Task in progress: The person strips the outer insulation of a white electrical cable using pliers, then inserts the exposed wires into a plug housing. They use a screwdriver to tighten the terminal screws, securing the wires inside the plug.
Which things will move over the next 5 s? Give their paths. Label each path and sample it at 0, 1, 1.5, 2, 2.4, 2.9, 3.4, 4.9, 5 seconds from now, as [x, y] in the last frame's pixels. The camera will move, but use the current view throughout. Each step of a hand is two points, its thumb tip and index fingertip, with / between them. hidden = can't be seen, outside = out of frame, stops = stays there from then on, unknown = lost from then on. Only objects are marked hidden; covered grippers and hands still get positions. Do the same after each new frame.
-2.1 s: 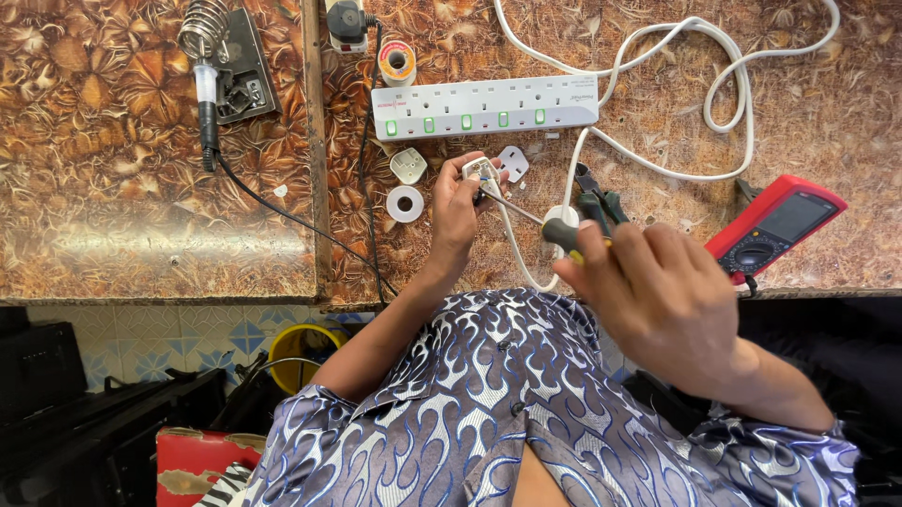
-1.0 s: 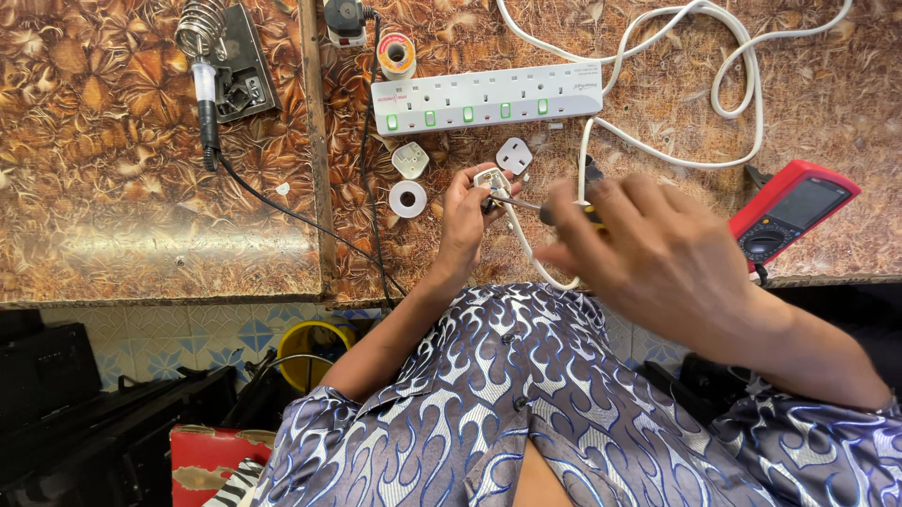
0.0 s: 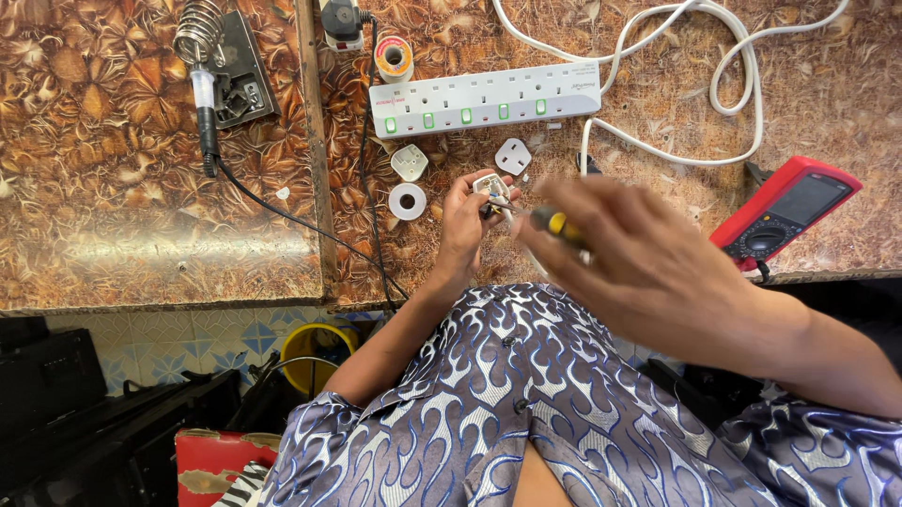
black and yellow screwdriver: [545, 220] [546, 214] [542, 208] [544, 205] [551, 208] [558, 209] [582, 227] [590, 232] [606, 233]
open white plug housing: [490, 190] [487, 189] [478, 185] [480, 189] [479, 193] [477, 191] [480, 164] [478, 145] [474, 154]
white electrical cable: [548, 276] [555, 286] [541, 280] [544, 282] [547, 282] [547, 282] [532, 274] [528, 263] [526, 268]
left hand: [483, 188]/[490, 174] [480, 189]/[488, 172] [471, 184]/[476, 167] [476, 187]/[482, 172] [475, 192]/[482, 176] [472, 192]/[479, 174] [466, 157]/[487, 139] [465, 153]/[487, 122] [463, 150]/[481, 127]
right hand: [590, 282]/[527, 228] [555, 251]/[558, 211] [575, 258]/[552, 239] [587, 235]/[566, 226] [552, 254]/[573, 211] [568, 219]/[606, 213] [592, 266]/[621, 231] [611, 242]/[582, 250] [635, 254]/[609, 251]

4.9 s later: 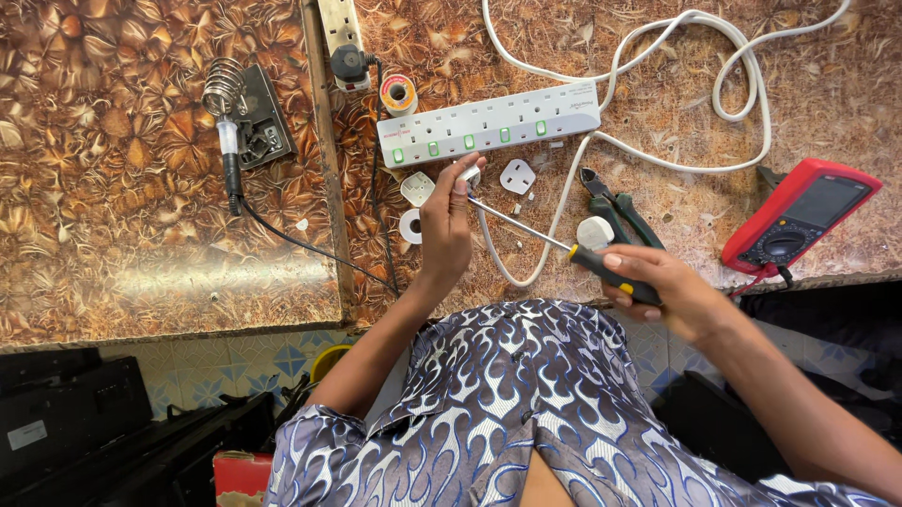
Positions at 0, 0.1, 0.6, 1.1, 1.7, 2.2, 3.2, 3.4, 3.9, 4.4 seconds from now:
black and yellow screwdriver: [575, 253] [591, 253] [625, 146] stops
open white plug housing: [469, 176] [468, 183] [472, 197] [487, 198] [492, 203] [499, 210] [488, 211] [496, 211] [515, 224] [515, 231]
white electrical cable: [524, 284] [524, 288] [536, 293] [537, 292] [619, 269] [626, 255] [618, 249] [613, 260] [631, 265] [631, 268]
left hand: [457, 184]/[476, 154] [456, 181]/[473, 158] [453, 198]/[472, 168] [474, 202]/[489, 169] [477, 207]/[494, 173] [491, 217]/[506, 180] [492, 222]/[489, 183] [499, 221]/[497, 183] [488, 222]/[506, 194] [495, 225]/[505, 206]
right hand: [607, 259]/[581, 268] [632, 269]/[608, 267] [635, 185]/[642, 154] [510, 247]/[501, 261] [526, 235]/[519, 220] [530, 222]/[518, 204] [508, 233]/[516, 221] [508, 225]/[513, 224] [541, 205]/[517, 197] [532, 206]/[516, 214]

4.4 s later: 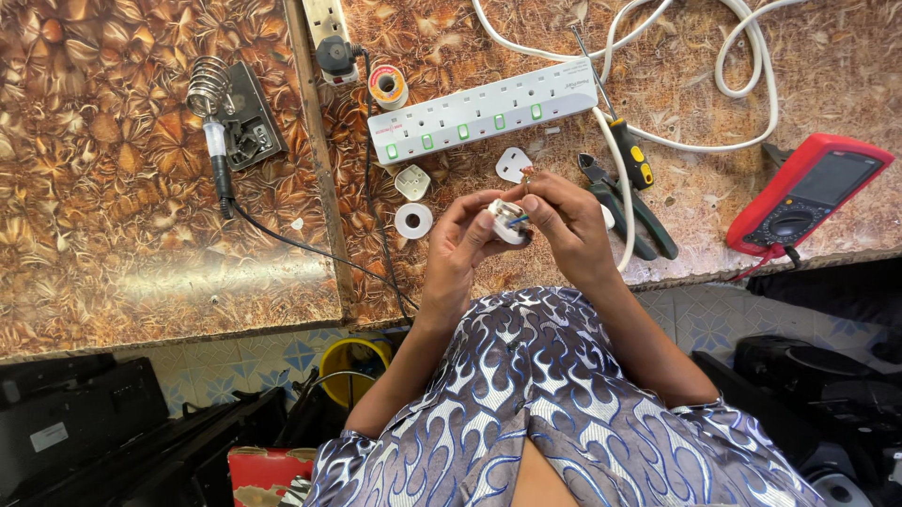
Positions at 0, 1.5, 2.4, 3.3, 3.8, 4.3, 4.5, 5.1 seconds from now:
black and yellow screwdriver: [619, 124] [638, 209] [619, 206] [624, 199] [625, 202] [630, 194] [629, 202] [642, 128]
open white plug housing: [507, 221] [458, 220] [453, 219] [454, 220] [456, 220] [459, 221] [456, 221] [444, 213]
white electrical cable: [627, 255] [530, 280] [524, 276] [534, 279] [534, 279] [537, 280] [536, 279] [514, 263]
left hand: [486, 216]/[497, 195] [440, 199]/[464, 193] [432, 201]/[459, 193] [434, 200]/[460, 194] [435, 201]/[459, 194] [438, 200]/[464, 194] [438, 201]/[462, 195] [449, 208]/[440, 194]
right hand: [523, 195]/[508, 203] [738, 197]/[781, 184] [734, 202]/[717, 190] [771, 185]/[753, 163] [743, 204]/[756, 172] [737, 200]/[765, 154] [740, 201]/[762, 166] [663, 182]/[682, 174]

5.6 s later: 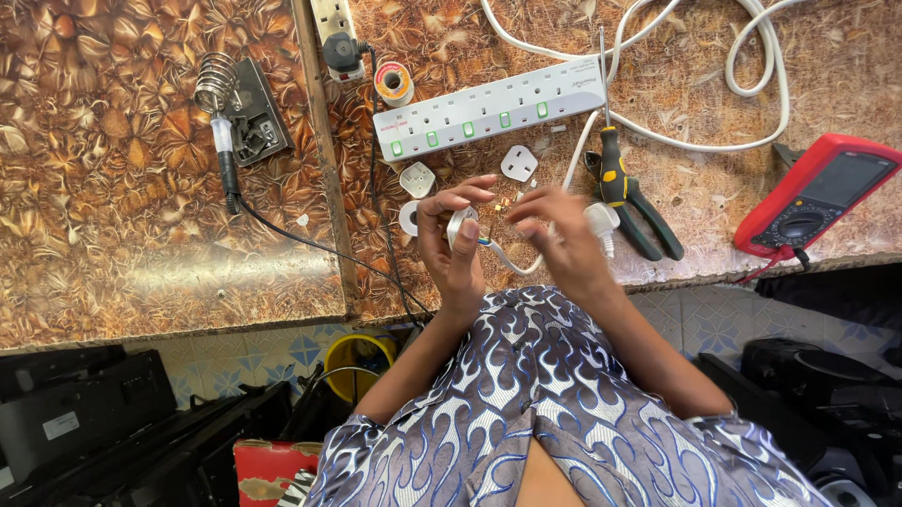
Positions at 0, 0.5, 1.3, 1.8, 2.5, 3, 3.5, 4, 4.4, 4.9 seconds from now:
open white plug housing: [462, 227] [477, 221] [515, 254] [520, 229] [526, 258] [525, 233] [527, 240] [522, 241] [524, 237] [521, 244]
white electrical cable: [530, 270] [563, 214] [595, 214] [628, 257] [616, 227] [646, 257] [632, 256] stops
left hand: [475, 223]/[468, 203] [476, 217]/[466, 209] [507, 236]/[517, 234] [501, 225]/[499, 243] [512, 252]/[512, 242] [510, 227]/[509, 247] [507, 236]/[515, 233] [509, 243]/[508, 242] [499, 225]/[511, 224] [511, 232]/[516, 231]
right hand: [521, 223]/[506, 220] [501, 229]/[495, 230] [526, 231]/[516, 247] [523, 243]/[526, 247] [541, 243]/[546, 257] [530, 249]/[525, 247] [541, 236]/[535, 241] [530, 249]/[519, 251] [543, 245]/[533, 242] [539, 248]/[530, 248]

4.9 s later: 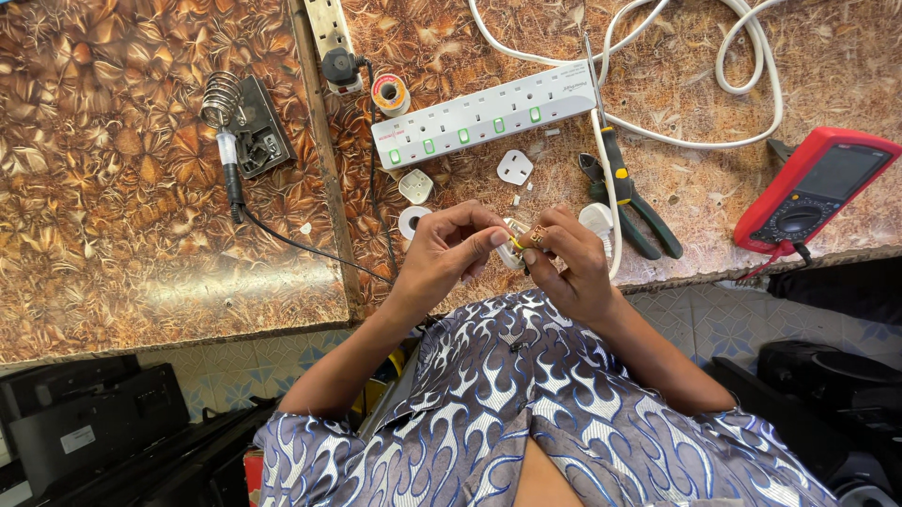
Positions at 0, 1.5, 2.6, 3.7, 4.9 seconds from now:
open white plug housing: [513, 244] [509, 230] [504, 226] [498, 229] [504, 234]
white electrical cable: [617, 255] [601, 204] [630, 255] [610, 248] [604, 244]
left hand: [502, 232]/[508, 232] [475, 222]/[500, 181] [507, 256]/[494, 210] [503, 250]/[491, 232] [503, 246]/[507, 231]
right hand: [531, 248]/[523, 249] [535, 244]/[528, 238] [513, 248]/[513, 247] [509, 246]/[506, 243] [515, 246]/[513, 244]

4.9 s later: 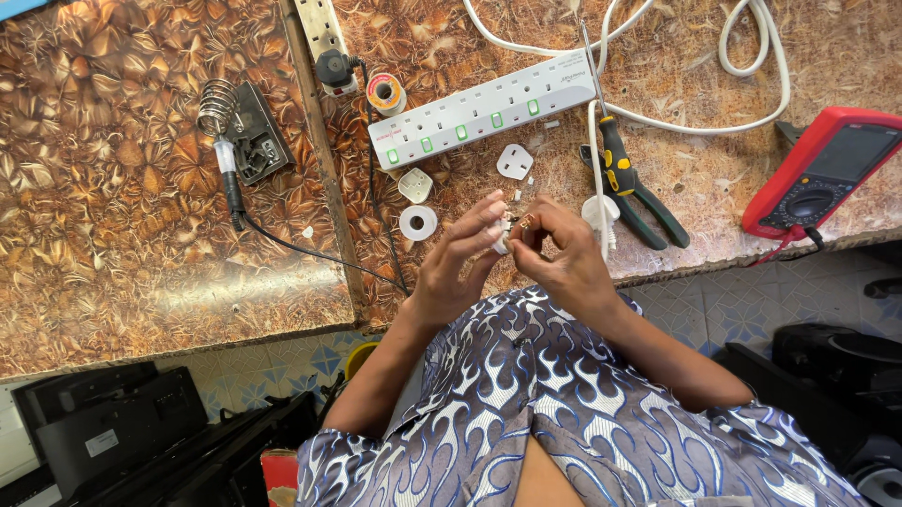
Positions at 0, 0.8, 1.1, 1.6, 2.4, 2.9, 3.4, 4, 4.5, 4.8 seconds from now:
black and yellow screwdriver: [606, 120] [606, 120] [606, 120] [606, 120] [606, 120] [606, 120] [610, 123] [734, 101] [635, 240] [636, 238]
open white plug housing: [503, 232] [500, 230] [498, 230] [495, 230] [491, 231] [495, 223] [506, 225] [496, 218] [493, 210] [494, 209]
white electrical cable: [605, 239] [642, 262] [633, 263] [615, 261] [586, 245] [591, 242] [592, 283] [574, 286] stops
left hand: [502, 245]/[505, 230] [516, 258]/[492, 217] [513, 259]/[493, 222] [507, 257]/[492, 218] [488, 253]/[510, 203] [485, 243]/[498, 190] [489, 240]/[507, 189] [488, 235]/[481, 171] [489, 229]/[485, 169] [491, 227]/[487, 169]
right hand: [515, 244]/[513, 242] [509, 247]/[513, 243] [506, 245]/[504, 243] [502, 240]/[504, 244] [495, 256]/[492, 248] [495, 250]/[492, 240] [608, 154]/[628, 136] [794, 156]/[829, 133] [748, 255]/[795, 247] [751, 255]/[800, 249]

